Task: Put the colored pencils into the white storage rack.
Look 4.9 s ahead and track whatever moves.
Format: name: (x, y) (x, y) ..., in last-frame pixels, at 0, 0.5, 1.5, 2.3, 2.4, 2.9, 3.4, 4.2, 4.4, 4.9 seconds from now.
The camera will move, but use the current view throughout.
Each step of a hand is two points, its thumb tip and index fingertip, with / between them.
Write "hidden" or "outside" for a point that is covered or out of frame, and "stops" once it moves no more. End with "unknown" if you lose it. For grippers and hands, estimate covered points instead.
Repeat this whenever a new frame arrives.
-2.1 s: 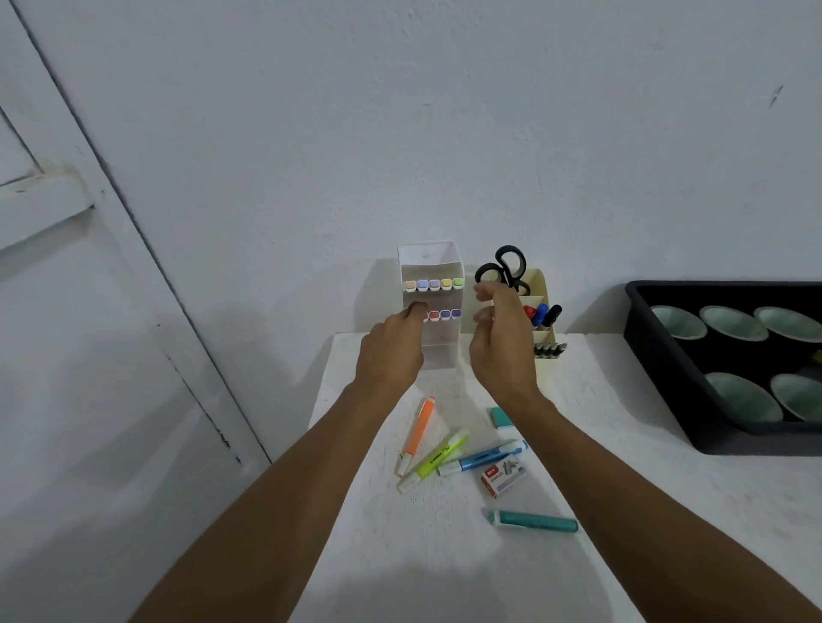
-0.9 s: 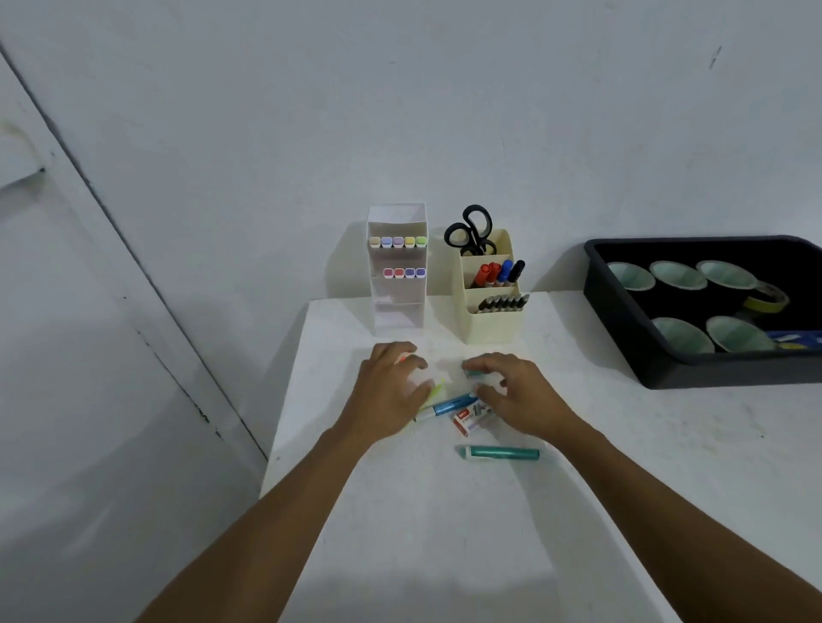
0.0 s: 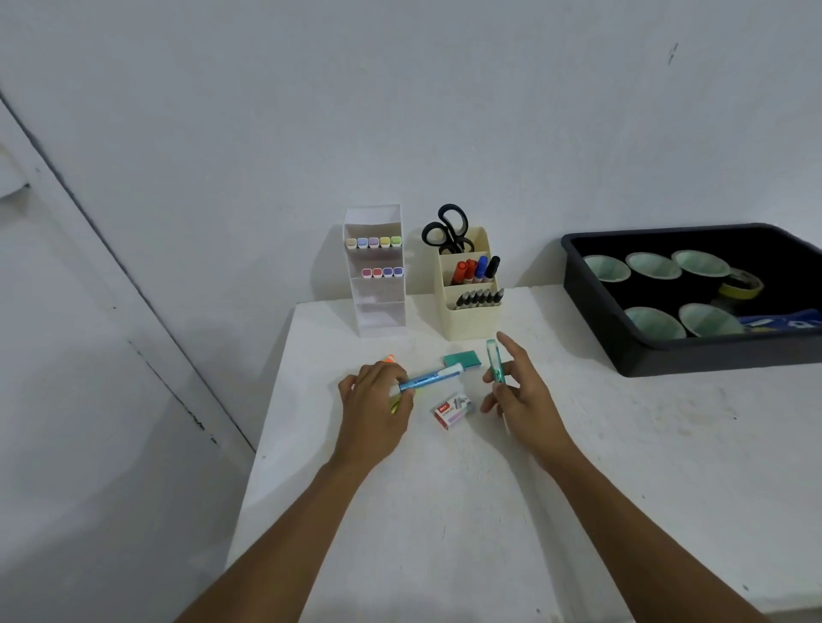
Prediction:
blue highlighter pen: (428, 378) (406, 347) (367, 283) (388, 299) stops
teal highlighter pen: (496, 362) (442, 321) (398, 289) (398, 299) stops
orange highlighter pen: (389, 360) (389, 360) (389, 360) (389, 360) (389, 360) (389, 360) (367, 347) (339, 327) (342, 327) (348, 324)
lime green highlighter pen: (394, 406) (394, 406) (394, 406) (394, 406) (394, 406) (394, 406) (388, 396) (365, 278) (366, 288) (377, 299)
left hand: (410, 387)/(408, 380) (399, 358)/(410, 355) (366, 291)/(367, 272) (388, 314)/(388, 288) (387, 314)/(390, 287) (385, 343)/(378, 335) (372, 351)/(382, 353) (349, 315)/(349, 307) (350, 316)/(352, 309) (356, 316)/(357, 307)
right hand: (492, 377)/(496, 335) (424, 324)/(418, 325) (399, 298)/(392, 281) (418, 315)/(409, 287) (418, 309)/(403, 288) (417, 361)/(404, 348) (429, 381)/(417, 379) (379, 284)/(376, 270) (372, 296)/(367, 280) (385, 302)/(378, 292)

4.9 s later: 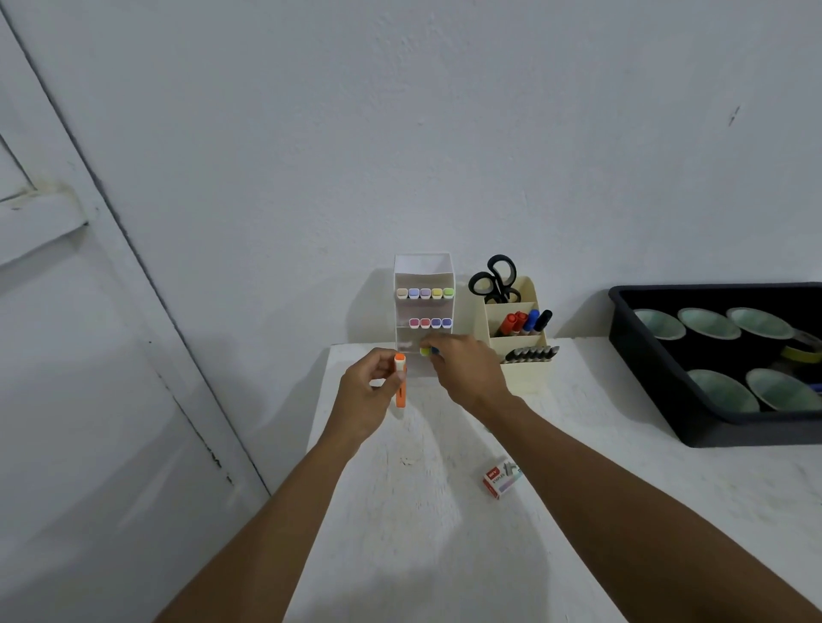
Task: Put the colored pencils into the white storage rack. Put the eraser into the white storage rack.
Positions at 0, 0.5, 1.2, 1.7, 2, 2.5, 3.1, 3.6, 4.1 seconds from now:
orange highlighter pen: (401, 382) (400, 339) (416, 349) stops
red and white eraser: (502, 477) (502, 477) (502, 477) (502, 477) (502, 477) (493, 474) (441, 438) (429, 430) (425, 430)
teal and blue eraser: hidden hidden hidden hidden (509, 422) (525, 442) (509, 442) (487, 440) (476, 427)
left hand: (402, 368)/(404, 359) (405, 344)/(402, 327) (419, 369)/(415, 335) (420, 389)/(403, 345) (455, 437)/(455, 416) (500, 489)/(489, 452) (454, 452)/(436, 418) (446, 452)/(418, 393) (433, 442)/(417, 406)
right hand: (431, 353)/(423, 342) (477, 358)/(460, 335) (450, 374)/(442, 331) (475, 393)/(456, 368) (525, 437)/(503, 421) (530, 451)/(522, 427) (522, 429)/(512, 427) (482, 464)/(482, 405) (467, 440)/(471, 414)

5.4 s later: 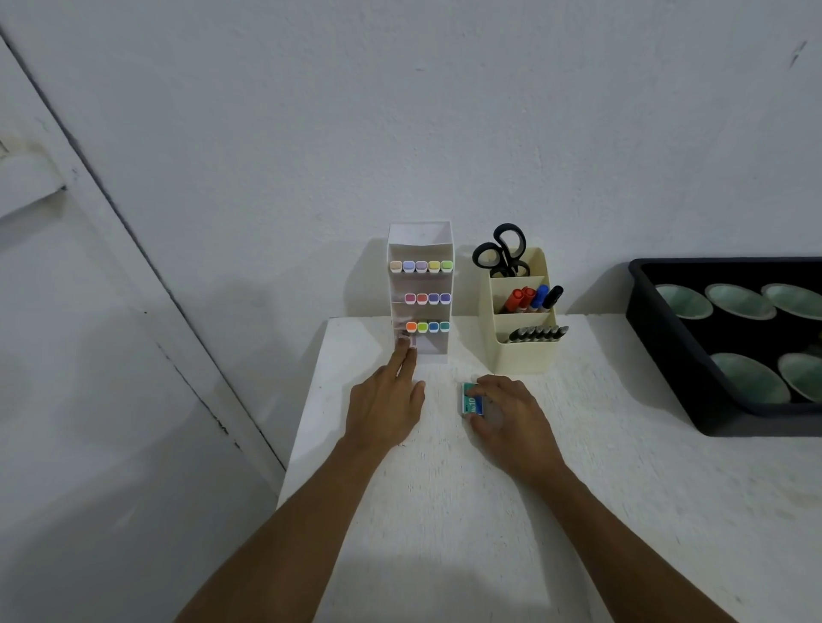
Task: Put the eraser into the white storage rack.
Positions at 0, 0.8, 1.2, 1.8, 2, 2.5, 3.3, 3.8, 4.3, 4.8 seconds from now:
red and white eraser: (406, 342) (403, 340) (404, 342) (387, 345) stops
teal and blue eraser: (473, 399) (472, 399) (471, 399) (468, 399) (470, 397) (429, 372) (438, 343) (438, 341) (436, 341) (392, 345)
left hand: (427, 376)/(412, 337) (426, 377)/(410, 334) (422, 378)/(409, 341) (454, 416)/(447, 368) (474, 427)/(475, 383) (436, 380)/(426, 353) (440, 366)/(428, 332) (443, 368)/(429, 329) (442, 366)/(425, 323) (399, 365)/(382, 346)
right hand: (467, 412)/(475, 384) (470, 416)/(474, 387) (469, 418)/(473, 390) (503, 420)/(501, 386) (505, 424)/(504, 391) (508, 426)/(508, 399) (508, 424)/(507, 398) (507, 424)/(506, 400) (507, 424)/(507, 399) (459, 424)/(460, 377)

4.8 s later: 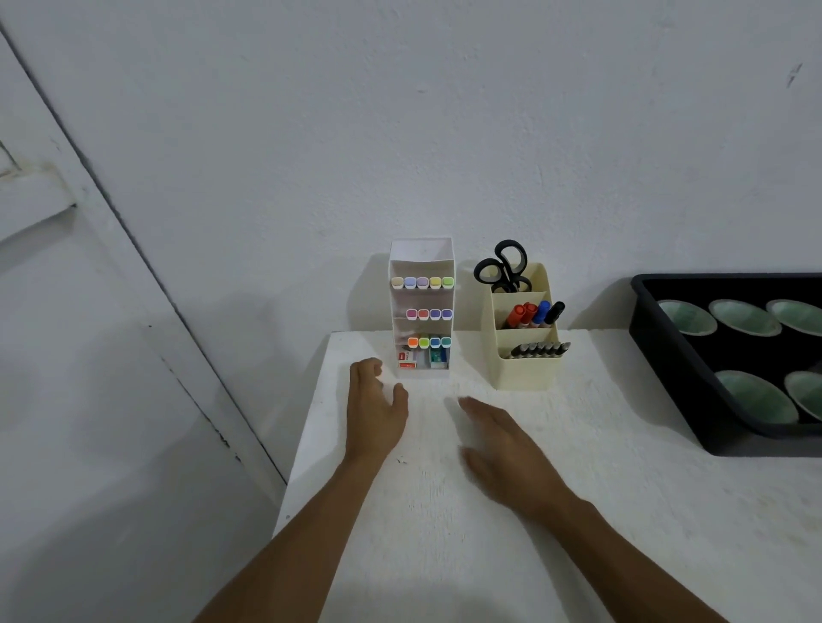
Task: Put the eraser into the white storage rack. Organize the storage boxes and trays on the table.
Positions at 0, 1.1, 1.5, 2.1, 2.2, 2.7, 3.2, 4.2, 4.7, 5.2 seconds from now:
white storage rack: (423, 306) (373, 311) stops
cream desk organizer: (521, 326) (521, 326) (521, 326) (521, 326) (521, 326) (521, 326) (523, 329) (470, 333) stops
left hand: (401, 380)/(385, 362) (365, 401)/(350, 354) (366, 400)/(349, 355) (368, 403)/(348, 355) (369, 402)/(348, 356) (415, 417)/(415, 401) (520, 387)/(500, 355) (463, 388)/(443, 356) (468, 404)/(446, 349) (441, 378)/(424, 335)
right hand: (462, 442)/(462, 394) (382, 404)/(408, 352) (380, 406)/(408, 351) (382, 402)/(408, 352) (382, 401)/(409, 353) (497, 421)/(487, 409) (557, 394)/(574, 364) (492, 399)/(502, 370) (462, 404)/(497, 353) (517, 383)/(518, 345)

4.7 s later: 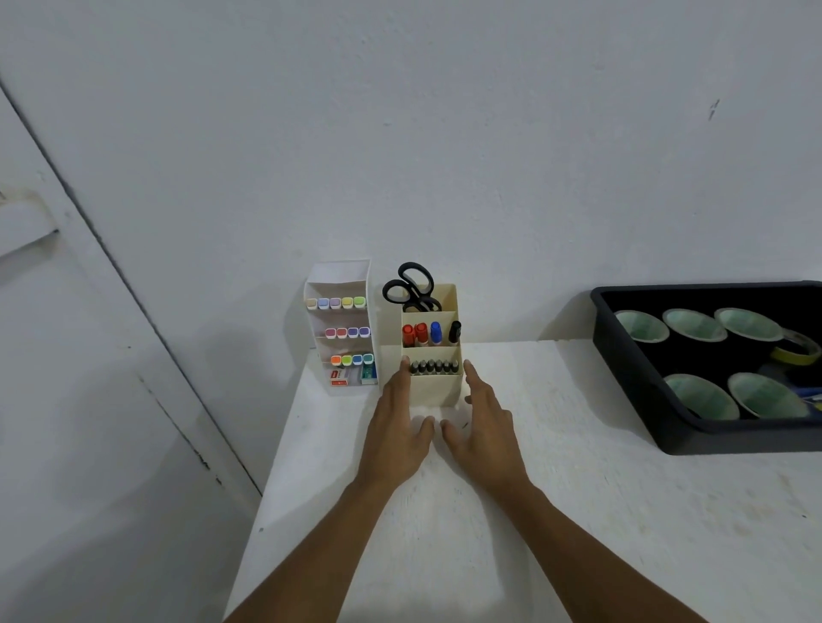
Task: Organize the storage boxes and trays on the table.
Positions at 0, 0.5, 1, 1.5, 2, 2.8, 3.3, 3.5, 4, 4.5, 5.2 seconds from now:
black plastic tray: (719, 365) (719, 365) (719, 365) (719, 365) (719, 365) (719, 365) (719, 365) (719, 365) (719, 365) (719, 365) outside
left hand: (437, 413)/(414, 360) (411, 389)/(394, 347) (399, 351)/(405, 316) (401, 351)/(402, 316) (407, 356)/(401, 320) (410, 391)/(401, 357) (412, 405)/(398, 363) (413, 405)/(400, 363) (412, 406)/(399, 365) (436, 453)/(436, 432) (707, 468)/(700, 454)
right hand: (431, 412)/(464, 363) (483, 391)/(484, 355) (425, 331)/(412, 317) (421, 335)/(420, 312) (471, 346)/(464, 320) (450, 407)/(456, 372) (442, 413)/(457, 371) (444, 412)/(458, 371) (447, 414)/(466, 366) (495, 439)/(499, 419) outside

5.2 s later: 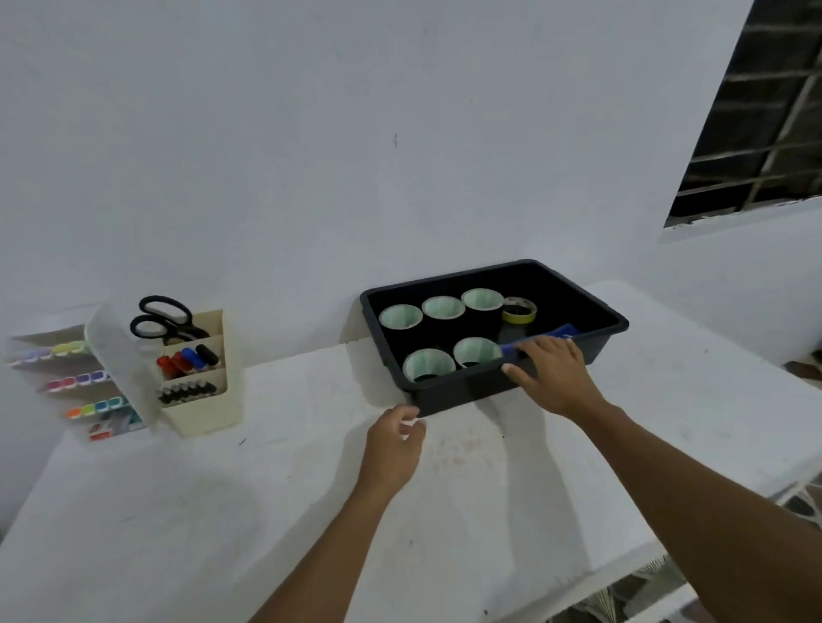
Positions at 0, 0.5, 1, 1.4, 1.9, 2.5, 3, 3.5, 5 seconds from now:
black plastic tray: (488, 331) (488, 361) (434, 434) (414, 446) (378, 404) stops
blue sports-print pencil case: (539, 339) (539, 339) (539, 339) (539, 339) (539, 339) (328, 457) stops
left hand: (420, 420)/(421, 410) (392, 388)/(364, 378) (333, 405)/(326, 378) (307, 410)/(301, 382) (278, 396)/(254, 363) (275, 396)/(256, 363) (278, 398)/(258, 362) (339, 406)/(336, 384) (346, 362)/(323, 344)
right hand: (509, 365)/(516, 348) (473, 410)/(470, 401) (468, 377)/(455, 362) (481, 393)/(455, 365) (443, 364)/(423, 346) (356, 505)/(327, 453) (398, 470)/(397, 461) (393, 423)/(393, 414) (359, 342)/(366, 334)

